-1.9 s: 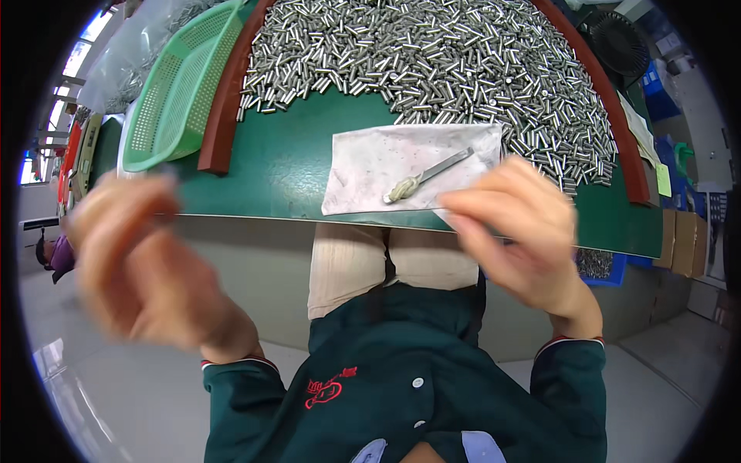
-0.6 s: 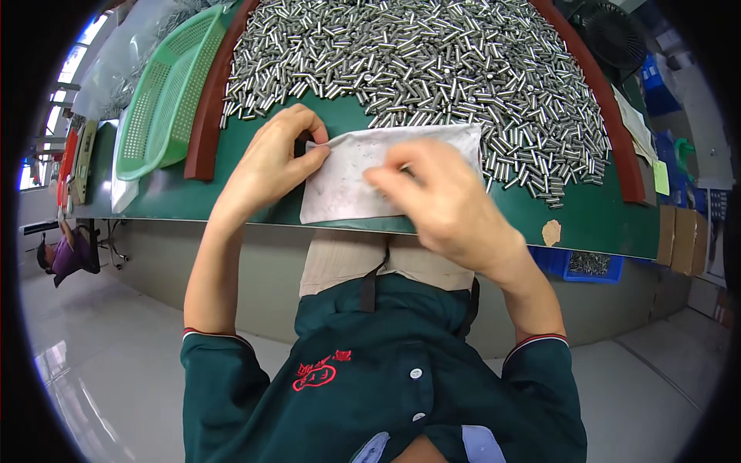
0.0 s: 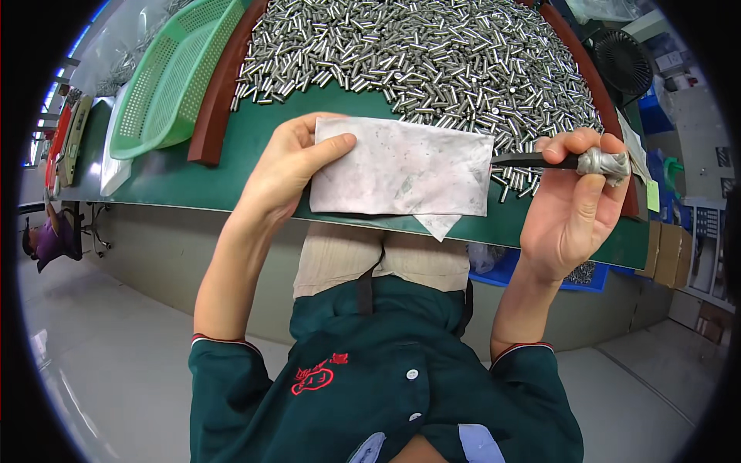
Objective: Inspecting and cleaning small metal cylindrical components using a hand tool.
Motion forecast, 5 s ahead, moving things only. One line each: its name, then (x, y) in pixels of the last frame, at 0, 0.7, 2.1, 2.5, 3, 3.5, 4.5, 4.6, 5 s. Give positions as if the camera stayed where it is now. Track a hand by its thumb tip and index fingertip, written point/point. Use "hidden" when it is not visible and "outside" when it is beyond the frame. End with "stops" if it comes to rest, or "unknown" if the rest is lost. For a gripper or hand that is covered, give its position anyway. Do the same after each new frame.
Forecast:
stained white cloth: (401, 169) (232, 244) (289, 266) (251, 232) (273, 270) (245, 258) (238, 283) (240, 278) (231, 265)
scraper blade with taped handle: (562, 162) (482, 144) (389, 118) (407, 111) (432, 109) (408, 174) (214, 267) (212, 247) (263, 271)
left hand: (354, 136)/(356, 125) (187, 257)/(198, 241) (306, 282)/(305, 281) (274, 259)/(274, 249) (262, 284)/(270, 281) (213, 261)/(221, 250) (227, 279)/(231, 269) (228, 279)/(230, 270) (223, 294)/(219, 289)
right hand: (600, 181)/(605, 129) (549, 155)/(540, 91) (413, 95)/(395, 60) (434, 84)/(416, 54) (469, 88)/(443, 56) (452, 168)/(430, 120) (214, 266)/(204, 253) (213, 255)/(205, 242) (260, 295)/(246, 263)

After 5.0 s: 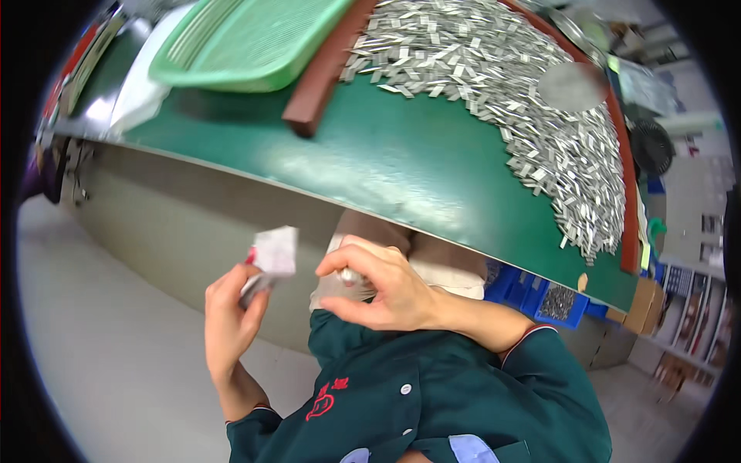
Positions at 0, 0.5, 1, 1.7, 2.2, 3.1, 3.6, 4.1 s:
stained white cloth: (272, 257) (463, 267) (492, 229) (483, 220) stops
scraper blade with taped handle: (348, 277) (546, 305) (595, 268) (579, 231) (577, 227) stops
small metal pin: hidden hidden hidden hidden (504, 143) (500, 120) (496, 120) (490, 116)
left hand: (260, 291)/(256, 285) (469, 258)/(460, 231) (465, 234)/(489, 208) (508, 148)/(506, 142) (502, 150)/(505, 138) (495, 121)/(494, 112) (492, 115)/(495, 113) (492, 114)/(495, 114)
right hand: (335, 303)/(329, 264) (523, 300)/(528, 289) (570, 258)/(584, 242) (591, 205)/(567, 233) stops

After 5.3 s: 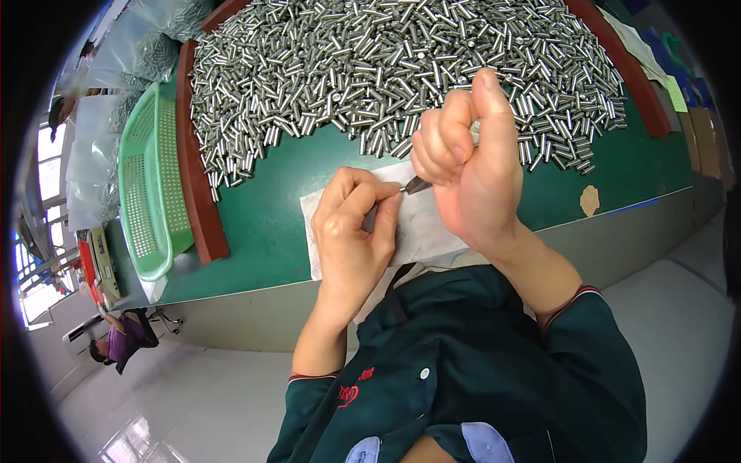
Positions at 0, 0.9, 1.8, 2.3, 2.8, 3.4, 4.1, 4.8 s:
small metal pin: (399, 190) (403, 190) (325, 166) hidden hidden hidden hidden hidden
left hand: (392, 195)/(392, 192) (391, 195)/(393, 192) (316, 163)/(332, 152) (321, 133)/(308, 126) (320, 132)/(320, 126) (293, 129)/(298, 135) (298, 125)/(319, 116) (325, 150)/(317, 156)
right hand: (494, 72)/(469, 154) (463, 96)/(455, 175) (468, 95)/(462, 170) (473, 98)/(465, 171) stops

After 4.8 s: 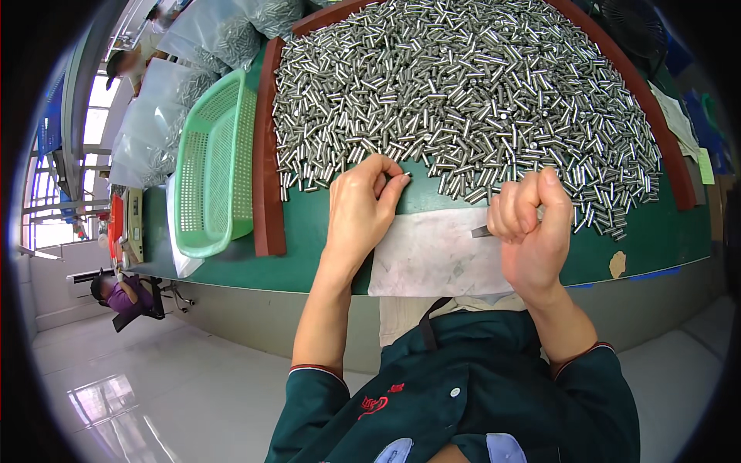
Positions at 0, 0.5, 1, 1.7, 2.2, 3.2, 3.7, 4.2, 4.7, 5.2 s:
small metal pin: (406, 175) (389, 163) (388, 162) (397, 167) (389, 161) hidden hidden hidden hidden hidden
small metal pin: hidden hidden hidden hidden hidden hidden (408, 155) (400, 158) (416, 175) (454, 231)
left hand: (402, 180)/(393, 183) (386, 163)/(396, 157) (384, 158)/(397, 158) (400, 170)/(397, 161) (387, 156)/(398, 157) (444, 174)/(445, 158) (413, 158)/(410, 154) (403, 162)/(405, 152) (416, 180)/(418, 175) (450, 240)/(446, 232)

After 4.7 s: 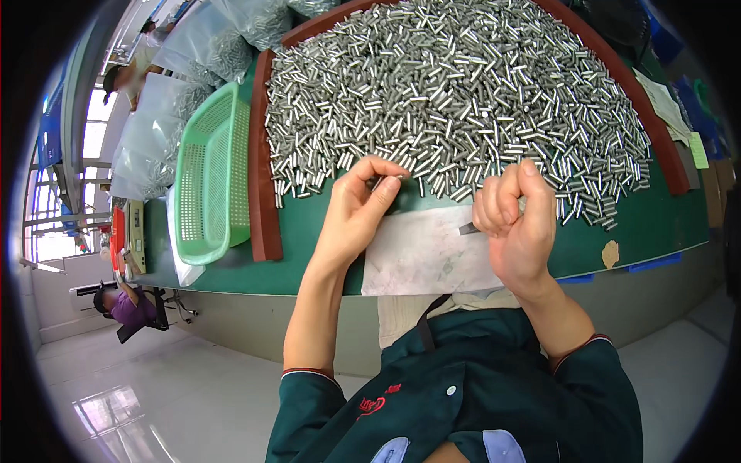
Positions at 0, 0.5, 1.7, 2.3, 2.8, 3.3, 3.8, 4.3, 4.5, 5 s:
scraper blade with taped handle: (492, 219) (496, 215) (481, 219) stops
small metal pin: (402, 177) (442, 229) (446, 229) (384, 201) hidden hidden hidden hidden hidden hidden
small metal pin: hidden hidden hidden hidden (421, 195) (375, 171) (383, 175) (375, 172) (373, 171) hidden
left hand: (402, 182)/(404, 176) (439, 238)/(434, 231) (439, 235)/(433, 238) (377, 196)/(391, 194) (410, 197)/(412, 188) (370, 173)/(378, 178) (382, 176)/(388, 170) (366, 169)/(387, 160) (363, 167)/(384, 158) (400, 179)/(397, 187)
right hand: (526, 159)/(515, 217) (540, 154)/(523, 214) (503, 160)/(488, 219) (497, 152)/(486, 210) (499, 152)/(490, 210) (500, 151)/(491, 210) (501, 153)/(493, 210) (502, 151)/(495, 207) (506, 149)/(500, 206) (511, 152)/(500, 206)

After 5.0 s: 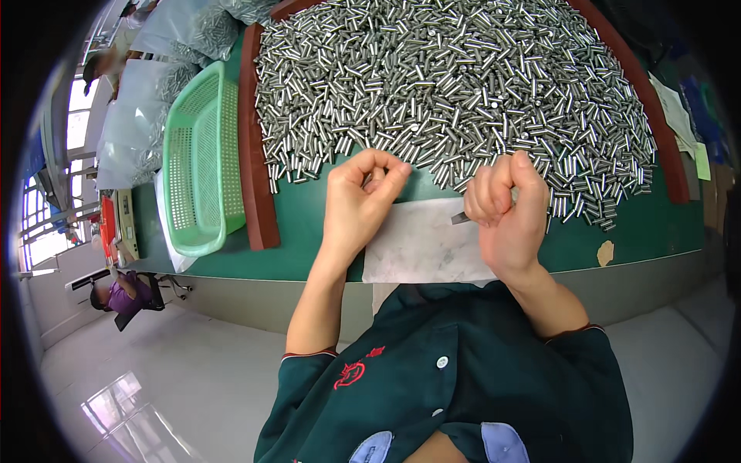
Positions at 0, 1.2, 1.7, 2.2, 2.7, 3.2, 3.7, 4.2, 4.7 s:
scraper blade with taped handle: (483, 207) (483, 211) (459, 224) (442, 232) stops
flat metal file: hidden hidden hidden hidden hidden hidden (643, 262) (590, 173) (473, 71)
small metal pin: hidden (400, 161) (375, 142) (347, 122) (359, 104) (410, 132) (413, 131) (412, 142) (400, 136)
left hand: (402, 165)/(398, 173) (404, 168)/(390, 164) (402, 156)/(393, 158) (333, 111)/(350, 118) (349, 99)/(364, 101) (400, 133)/(421, 132) (405, 131)/(423, 131) (406, 143)/(423, 143) (394, 136)/(411, 138)
right hand: (521, 152)/(506, 206) (511, 160)/(500, 212) (391, 261)/(408, 249) (474, 271)/(494, 268) (634, 218)/(635, 216) (635, 187)/(642, 178) (648, 266)/(645, 264) (621, 215)/(607, 190) (509, 95)/(498, 109)

